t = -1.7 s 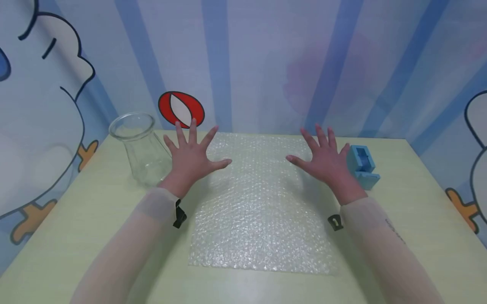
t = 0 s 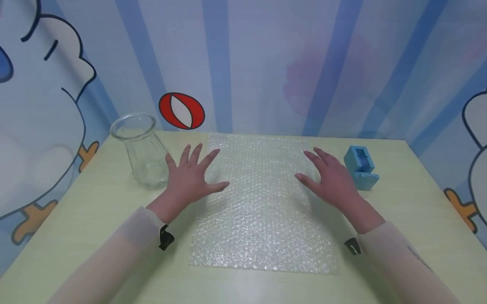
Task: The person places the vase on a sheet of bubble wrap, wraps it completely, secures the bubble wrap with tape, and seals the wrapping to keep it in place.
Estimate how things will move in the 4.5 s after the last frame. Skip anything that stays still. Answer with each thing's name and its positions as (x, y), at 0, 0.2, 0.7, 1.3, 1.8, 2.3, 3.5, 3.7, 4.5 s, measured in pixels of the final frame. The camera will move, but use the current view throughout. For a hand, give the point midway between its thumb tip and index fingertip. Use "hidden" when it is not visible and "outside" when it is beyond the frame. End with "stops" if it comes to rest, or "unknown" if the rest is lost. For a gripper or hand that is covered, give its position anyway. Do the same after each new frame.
left hand: (223, 166) (223, 168) (220, 175) (202, 176) (185, 175) (158, 173) (147, 155) (150, 155) (154, 158)
right hand: (298, 163) (298, 165) (296, 174) (289, 185) (286, 187) (286, 188) (284, 190) stops

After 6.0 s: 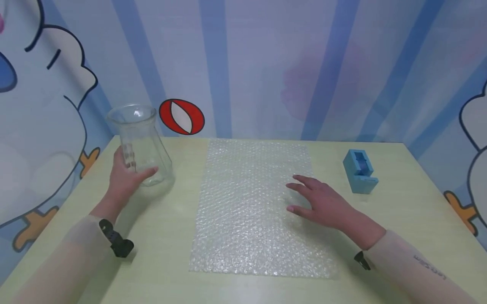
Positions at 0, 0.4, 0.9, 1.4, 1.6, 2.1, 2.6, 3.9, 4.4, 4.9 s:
clear glass vase: (142, 147) (147, 144) (164, 144) (184, 148) (199, 153) (224, 169) (244, 182) (251, 200) (254, 216) (255, 222)
left hand: (148, 154) (152, 151) (162, 151) (179, 156) (190, 161) (209, 173) (228, 184) (244, 199) (243, 212) (244, 214)

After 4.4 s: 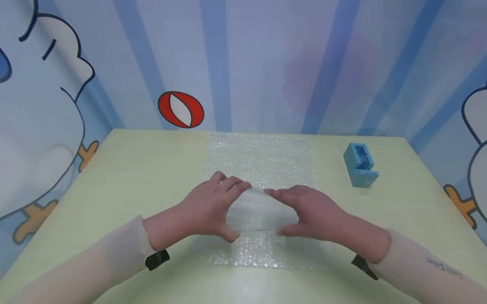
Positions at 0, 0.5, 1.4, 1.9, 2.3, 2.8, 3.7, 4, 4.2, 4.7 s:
left hand: (244, 206) (245, 208) (247, 204) (242, 211) (242, 211) (242, 214) (239, 223) (237, 215) stops
right hand: (269, 207) (268, 210) (267, 207) (268, 208) (270, 215) (264, 255) (283, 238) (284, 228) (282, 228) (270, 216)

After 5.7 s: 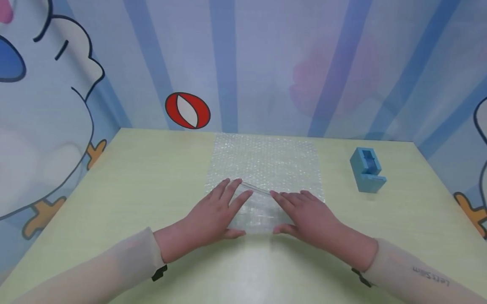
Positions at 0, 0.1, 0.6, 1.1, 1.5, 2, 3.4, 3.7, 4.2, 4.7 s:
left hand: (247, 208) (245, 205) (244, 203) (243, 205) (250, 210) (255, 218) (254, 193) (253, 193) (250, 195) (256, 209)
right hand: (271, 207) (268, 212) (268, 212) (267, 214) (267, 210) (267, 208) (270, 221) (267, 211) (262, 201) (261, 198)

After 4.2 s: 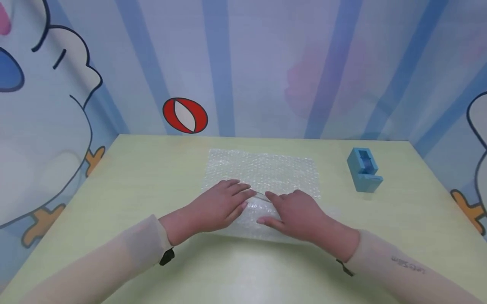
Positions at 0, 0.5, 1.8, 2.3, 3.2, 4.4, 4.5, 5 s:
bubble wrap sheet: (261, 199) (261, 200) (263, 195) (259, 201) (257, 204) (254, 207) stops
left hand: (249, 197) (255, 211) (248, 202) (250, 201) (247, 206) (232, 189) (231, 188) (233, 185)
right hand: (261, 203) (260, 200) (267, 207) (266, 207) (263, 205) (249, 202) (251, 205) (255, 207)

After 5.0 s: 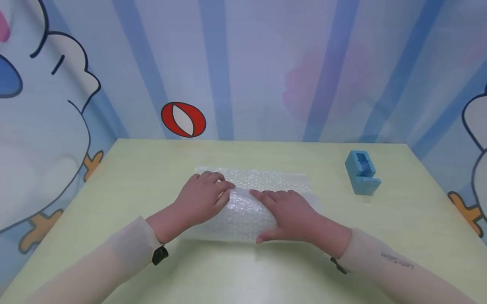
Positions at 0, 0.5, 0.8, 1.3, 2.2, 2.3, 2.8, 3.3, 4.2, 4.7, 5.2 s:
left hand: (232, 188) (240, 207) (238, 205) (234, 210) (238, 200) (239, 198) (242, 200) (249, 207) (250, 202) stops
right hand: (254, 210) (255, 207) (258, 204) (254, 211) (263, 208) (263, 206) (262, 202) (262, 200) (260, 195) (263, 198) (267, 186)

